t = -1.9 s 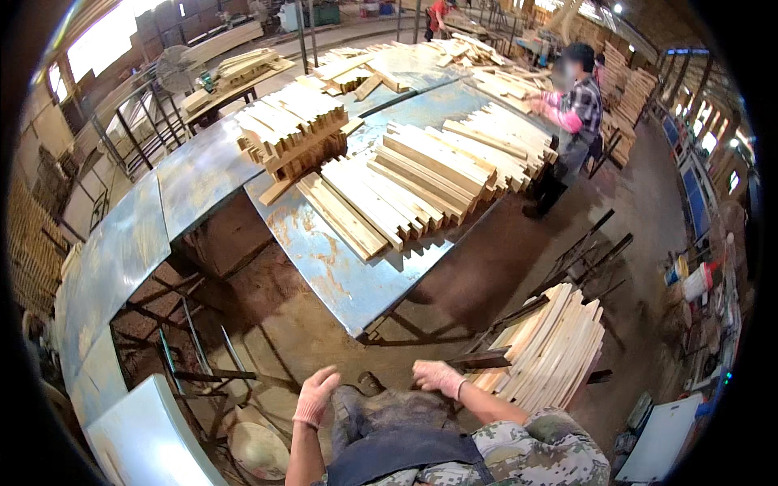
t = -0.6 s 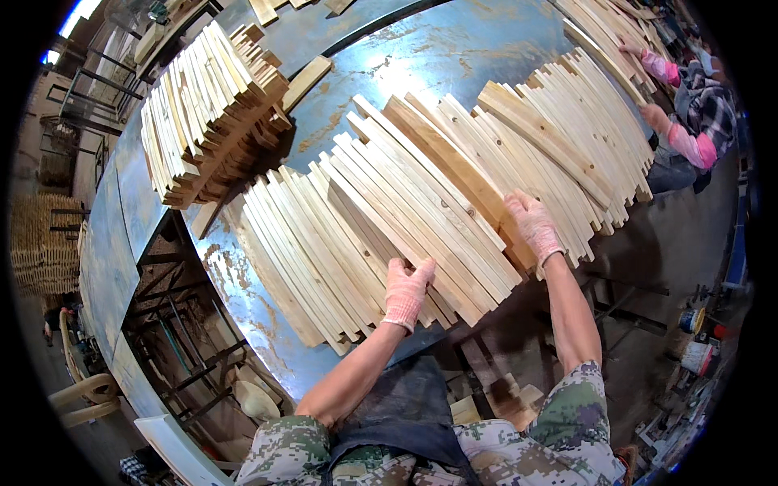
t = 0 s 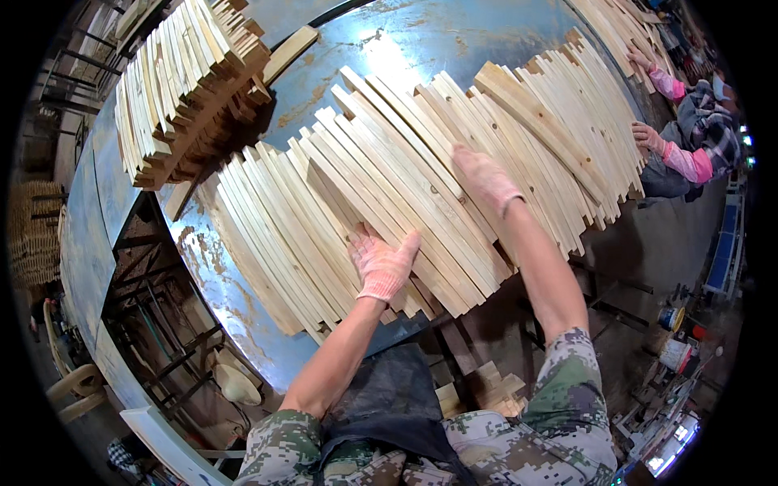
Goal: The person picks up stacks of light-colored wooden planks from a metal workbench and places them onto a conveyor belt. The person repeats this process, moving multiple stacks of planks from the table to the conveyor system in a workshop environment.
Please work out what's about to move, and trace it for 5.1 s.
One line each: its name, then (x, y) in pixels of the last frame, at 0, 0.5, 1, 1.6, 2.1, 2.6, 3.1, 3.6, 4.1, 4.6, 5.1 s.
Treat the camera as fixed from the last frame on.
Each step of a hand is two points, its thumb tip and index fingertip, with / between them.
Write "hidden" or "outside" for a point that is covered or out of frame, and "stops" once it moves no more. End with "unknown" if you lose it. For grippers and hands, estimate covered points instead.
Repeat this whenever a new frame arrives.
bundle of light wooden planks: (401, 204) (373, 241) (191, 369) (218, 476) outside outside outside hidden hidden hidden hidden
wide bundle of light wooden planks: (280, 241) (280, 241) (280, 241) (280, 241) (280, 241) (280, 241) (280, 241) (280, 241) (280, 241) (280, 241) (299, 247)
left hand: (418, 233)/(362, 223) (379, 287)/(315, 259) (217, 415)/(190, 399) outside outside outside outside outside/(236, 479) (236, 447)/(241, 436) (230, 363)/(237, 355) (266, 287)/(255, 279)
right hand: (456, 149)/(462, 158) (425, 213)/(432, 224) (189, 381)/(209, 373) (202, 478)/(203, 468) outside outside outside (258, 460)/(262, 462) (332, 417)/(336, 424) (341, 389)/(346, 390) (416, 313)/(440, 302)

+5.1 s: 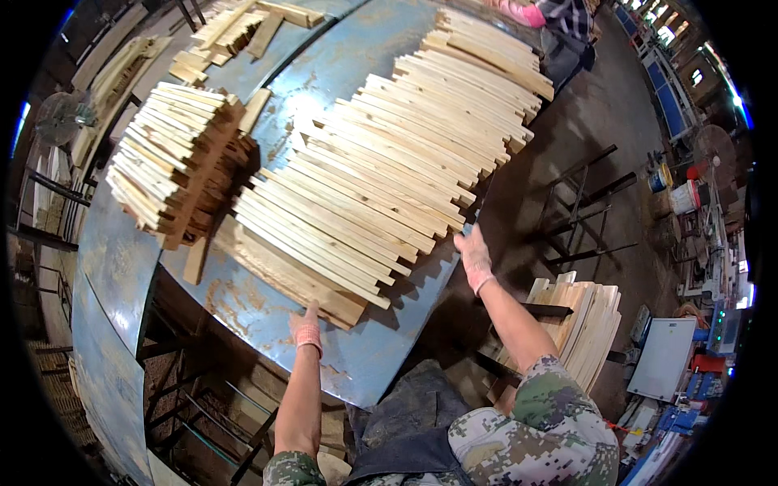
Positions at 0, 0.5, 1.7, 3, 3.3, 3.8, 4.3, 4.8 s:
wide bundle of light wooden planks: (334, 237) (360, 215) (324, 243) (393, 274) (356, 271) (260, 442) outside outside
left hand: (316, 303)/(300, 309) (299, 293)/(305, 290) (267, 282)/(257, 279) (333, 309)/(331, 300) (298, 341)/(294, 315) outside outside outside
right hand: (458, 238)/(470, 227) (463, 203)/(467, 207) (383, 187)/(379, 182) (458, 258)/(446, 259) (431, 244)/(419, 246) (304, 344)/(290, 340) outside outside

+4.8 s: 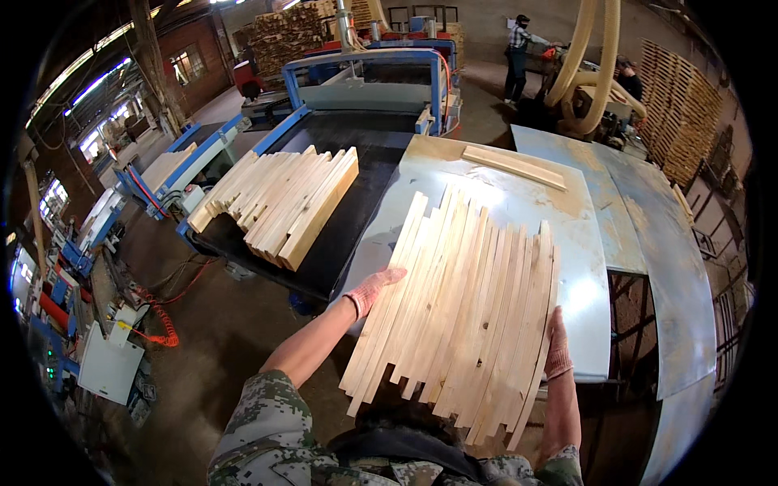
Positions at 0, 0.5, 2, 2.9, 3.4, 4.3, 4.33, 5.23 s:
wide bundle of light wooden planks: (459, 313) (427, 255) (435, 247) (421, 254) stops
left hand: (404, 272)/(412, 274) (393, 226)/(363, 214) (398, 241)/(392, 235) (198, 205)/(183, 194) (189, 213)/(192, 210) (270, 256)/(296, 269) (276, 255)/(303, 268) (380, 290)/(387, 264)
right hand: (558, 307)/(533, 306) (497, 245)/(493, 247) (483, 255)/(494, 258) (373, 230)/(398, 227) (353, 232)/(373, 230) (410, 371)/(449, 387) (418, 375)/(456, 392) (501, 279)/(508, 287)

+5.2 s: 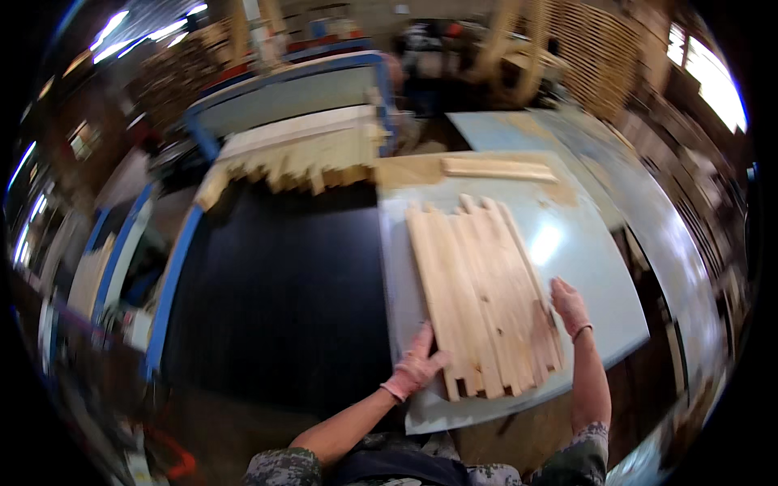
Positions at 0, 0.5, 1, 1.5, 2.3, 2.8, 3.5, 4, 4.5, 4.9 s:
wide bundle of light wooden planks: (484, 298) (453, 299) (278, 317) (186, 311) hidden hidden hidden hidden hidden hidden
left hand: (451, 354)/(434, 320) (445, 346)/(413, 317) (266, 351)/(243, 315) (182, 325)/(164, 308) outside/(433, 478) outside unknown
right hand: (555, 284)/(554, 286) (509, 272)/(505, 289) (333, 311)/(353, 316) (205, 308)/(217, 303) outside outside unknown

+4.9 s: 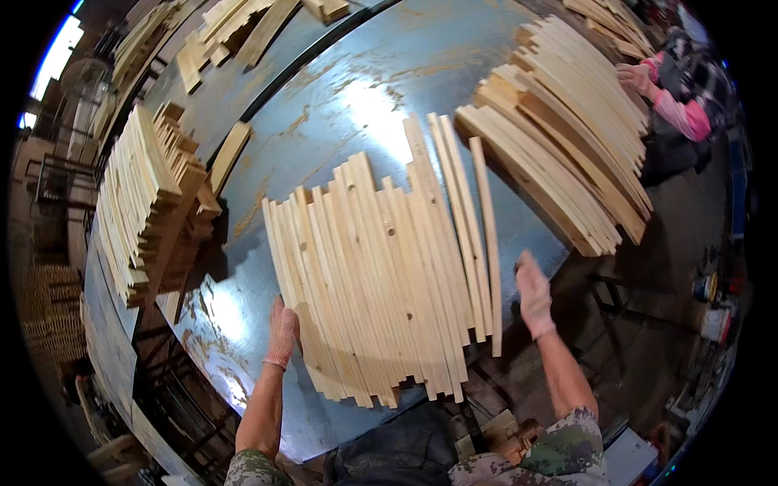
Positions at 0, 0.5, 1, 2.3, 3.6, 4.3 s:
wide bundle of knotty wooden planks: (377, 279) (370, 285) (325, 366) outside outside outside
left hand: (291, 310)/(286, 299) (298, 313)/(310, 299) (285, 382)/(303, 364) outside outside outside
right hand: (519, 273)/(521, 258) (492, 232)/(470, 234) (467, 293)/(443, 285) outside outside outside

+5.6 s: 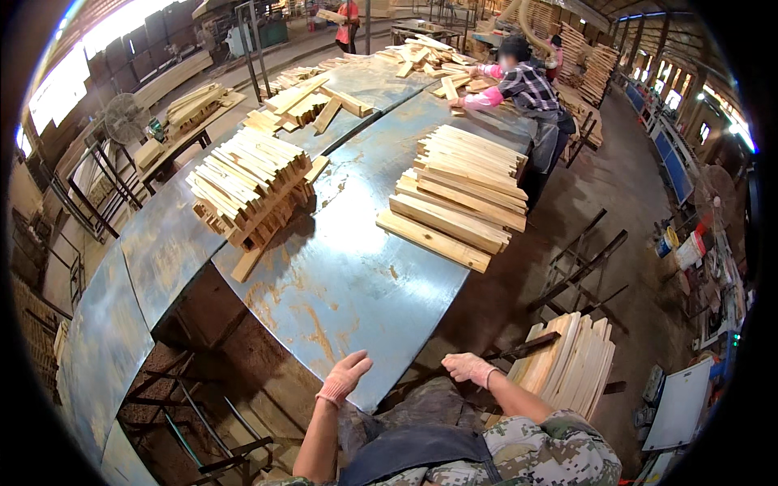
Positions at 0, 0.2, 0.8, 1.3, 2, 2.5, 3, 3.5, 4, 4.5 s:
small bundle of wooden planks: (459, 204) (459, 204) (469, 198) (464, 200) (469, 197) (459, 211) (464, 205) (466, 209) (552, 294) (628, 368)
left hand: (369, 361)/(366, 354) (411, 304)/(411, 301) (466, 219)/(465, 231) (471, 218)/(469, 226) (478, 194)/(464, 210) (472, 218)/(453, 230) (472, 223)/(456, 227) (462, 238)/(451, 238) (422, 298)/(419, 304) (447, 328)/(447, 333)
right hand: (447, 357)/(448, 365) (463, 308)/(467, 314) (481, 196)/(487, 178) (480, 204)/(478, 189) (481, 203)/(474, 209) (481, 197)/(480, 181) (471, 206)/(474, 199) (461, 219)/(469, 197) (546, 307)/(562, 288) (614, 388)/(642, 372)

